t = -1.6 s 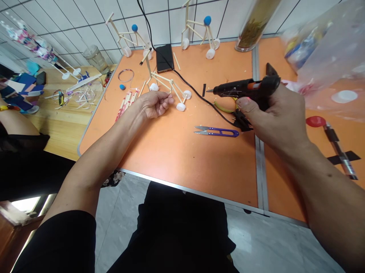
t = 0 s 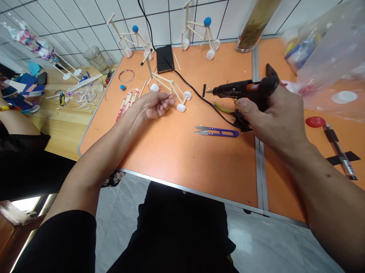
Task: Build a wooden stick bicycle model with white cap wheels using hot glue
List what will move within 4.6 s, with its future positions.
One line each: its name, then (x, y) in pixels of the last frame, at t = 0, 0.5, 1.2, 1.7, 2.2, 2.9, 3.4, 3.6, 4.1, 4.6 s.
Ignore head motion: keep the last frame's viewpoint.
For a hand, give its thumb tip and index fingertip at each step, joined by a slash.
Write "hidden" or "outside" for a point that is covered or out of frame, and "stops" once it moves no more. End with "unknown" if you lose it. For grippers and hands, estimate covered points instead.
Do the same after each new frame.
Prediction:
black hot glue gun: (246, 90) (246, 91) (245, 91) (246, 91) (245, 91) (245, 91) (245, 91) (245, 91) (248, 88) (256, 82)
right hand: (235, 100)/(237, 91) (237, 103)/(237, 93) (237, 101)/(236, 94) (238, 102)/(236, 93) (238, 103)/(235, 93) (239, 103)/(236, 93) (239, 103)/(236, 95) (237, 102)/(236, 95) (240, 100)/(240, 95) (245, 96)/(260, 82)

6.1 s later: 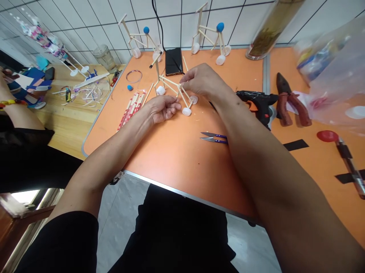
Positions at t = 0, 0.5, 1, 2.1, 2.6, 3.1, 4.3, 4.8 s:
left hand: (177, 100)/(184, 98) (177, 100)/(180, 98) (176, 101)/(184, 97) (177, 99)/(181, 98) (176, 98)/(179, 98) (176, 98)/(181, 98) (170, 102)/(173, 106) (214, 191)/(210, 193)
right hand: (180, 88)/(181, 87) (185, 87)/(180, 88) (182, 88)/(179, 88) (182, 87)/(179, 87) (182, 88)/(179, 87) (182, 87)/(180, 88) (189, 79)/(186, 78) (227, 73)/(216, 77)

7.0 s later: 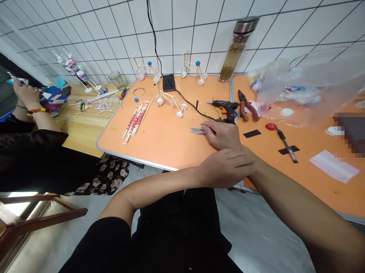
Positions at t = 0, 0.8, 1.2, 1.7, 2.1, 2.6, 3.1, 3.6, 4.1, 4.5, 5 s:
blue clay lump: (136, 100) (137, 97) (138, 95) (152, 106) (175, 118) (213, 112) (208, 110) (217, 108) (213, 111) (212, 108) (212, 111)
left hand: (243, 166)/(249, 172) (137, 102)/(138, 99) (138, 97)/(136, 92) (154, 108)/(150, 102) (178, 120)/(175, 115) (210, 112)/(214, 107) (203, 110)/(210, 107) (207, 109)/(210, 112) (220, 114)/(214, 111) (216, 104)/(212, 112) (215, 103)/(211, 117)
right hand: (204, 126)/(200, 127) (202, 127)/(198, 130) (202, 127)/(199, 130) (202, 128)/(199, 130) (202, 128)/(199, 131) (225, 109)/(216, 103) (208, 104)/(204, 112) (223, 96)/(213, 113) (219, 100)/(210, 116) (219, 103)/(212, 105) (208, 112)/(207, 111)

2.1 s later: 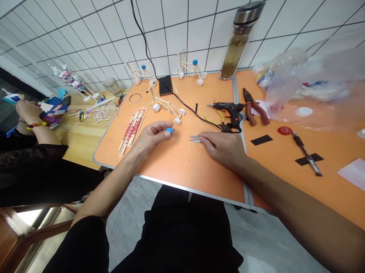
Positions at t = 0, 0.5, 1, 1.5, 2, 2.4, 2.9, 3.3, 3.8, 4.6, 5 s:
blue clay lump: (169, 130) (213, 120) (207, 118) (217, 116) (213, 120) (211, 116) (211, 120) stops
left hand: (173, 133)/(170, 125) (210, 119)/(214, 114) (202, 117)/(209, 113) (206, 117)/(209, 119) (221, 124)/(214, 119) (216, 113)/(212, 121) (214, 111)/(211, 127) (214, 113)/(212, 126) (213, 116)/(208, 125) (203, 113)/(208, 124) (206, 108)/(209, 124)
right hand: (202, 137)/(199, 139) (226, 118)/(216, 110) (206, 113)/(202, 120) (223, 104)/(213, 120) (218, 108)/(210, 125) (219, 111)/(211, 112) (206, 123)/(206, 119) (203, 126)/(211, 114) (207, 124)/(210, 115) (211, 123)/(210, 116) (210, 124)/(210, 118)

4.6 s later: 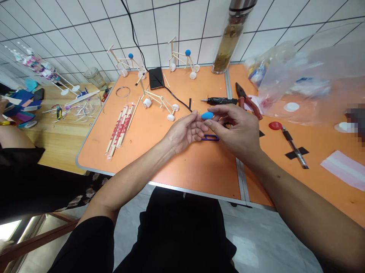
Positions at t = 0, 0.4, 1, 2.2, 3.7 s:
blue clay lump: (207, 116) (207, 116) (197, 130) (199, 121) (202, 116)
left hand: (199, 109)/(204, 120) (202, 103)/(206, 120) (196, 115)/(208, 116) (188, 112)/(210, 110) (196, 115)/(210, 111)
right hand: (207, 120)/(206, 112) (206, 120)/(206, 114) (195, 133)/(189, 128) (203, 122)/(197, 121) (204, 121)/(200, 114)

